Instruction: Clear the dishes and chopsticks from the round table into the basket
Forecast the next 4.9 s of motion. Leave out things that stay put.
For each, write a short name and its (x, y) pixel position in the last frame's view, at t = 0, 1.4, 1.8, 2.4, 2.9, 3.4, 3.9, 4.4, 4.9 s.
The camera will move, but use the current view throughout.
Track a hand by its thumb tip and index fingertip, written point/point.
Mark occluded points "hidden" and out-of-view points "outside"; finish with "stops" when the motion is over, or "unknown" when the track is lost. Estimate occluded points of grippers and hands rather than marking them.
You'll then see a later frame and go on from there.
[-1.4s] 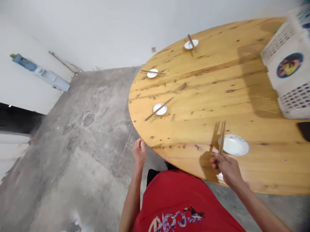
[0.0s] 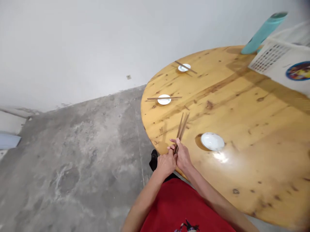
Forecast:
brown wooden chopsticks: (181, 132) (170, 90) (172, 89) (175, 85) (178, 80) (180, 80) (177, 86) (178, 91) (180, 96)
pair of wooden chopsticks: (164, 98) (171, 102) hidden hidden hidden hidden hidden hidden hidden
pair of wooden chopsticks: (185, 67) (185, 67) (185, 67) (198, 65) (176, 86) (181, 89) hidden hidden hidden
right hand: (175, 138)/(172, 141) (165, 93)/(162, 100) (170, 94)/(170, 101) (172, 89)/(169, 97) (175, 84)/(171, 90) (173, 81)/(174, 88) (174, 91)/(169, 99) unknown

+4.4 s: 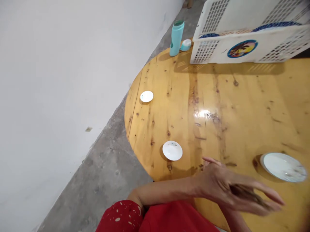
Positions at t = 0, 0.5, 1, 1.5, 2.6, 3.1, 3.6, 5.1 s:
brown wooden chopsticks: (227, 172) (253, 190) (279, 220) outside outside hidden hidden hidden
small white dish: (147, 97) (147, 97) (149, 94) (174, 144) (268, 160) (289, 158) (286, 158) (283, 155)
small white dish: (172, 150) (172, 150) (172, 150) (172, 150) (262, 161) hidden hidden hidden
left hand: (279, 225)/(278, 211) (146, 102)/(148, 107) (144, 95)/(146, 99) (165, 142)/(163, 146) (251, 153)/(247, 155) (270, 150)/(259, 143) (271, 156)/(261, 151) (283, 161)/(260, 154)

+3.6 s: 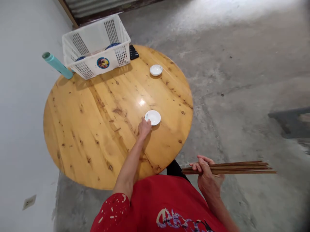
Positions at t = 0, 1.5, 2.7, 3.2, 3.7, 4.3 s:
brown wooden chopsticks: (228, 168) (287, 50) hidden hidden outside outside
small white dish: (153, 117) (151, 115) (156, 70) (158, 72) (160, 70) (160, 66)
left hand: (148, 120)/(147, 119) (152, 120)/(146, 122) (156, 75)/(152, 80) (158, 76)/(153, 82) (159, 73)/(157, 80) (161, 68)/(159, 75)
right hand: (199, 157)/(199, 157) (265, 57)/(261, 60) unknown

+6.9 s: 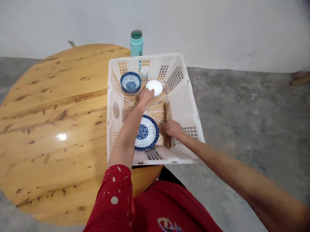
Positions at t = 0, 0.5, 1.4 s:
left hand: (154, 91)/(149, 93) (145, 94)/(139, 84) (66, 190)/(69, 182)
right hand: (164, 127)/(166, 128) (166, 130)/(166, 127) (159, 125)/(158, 121)

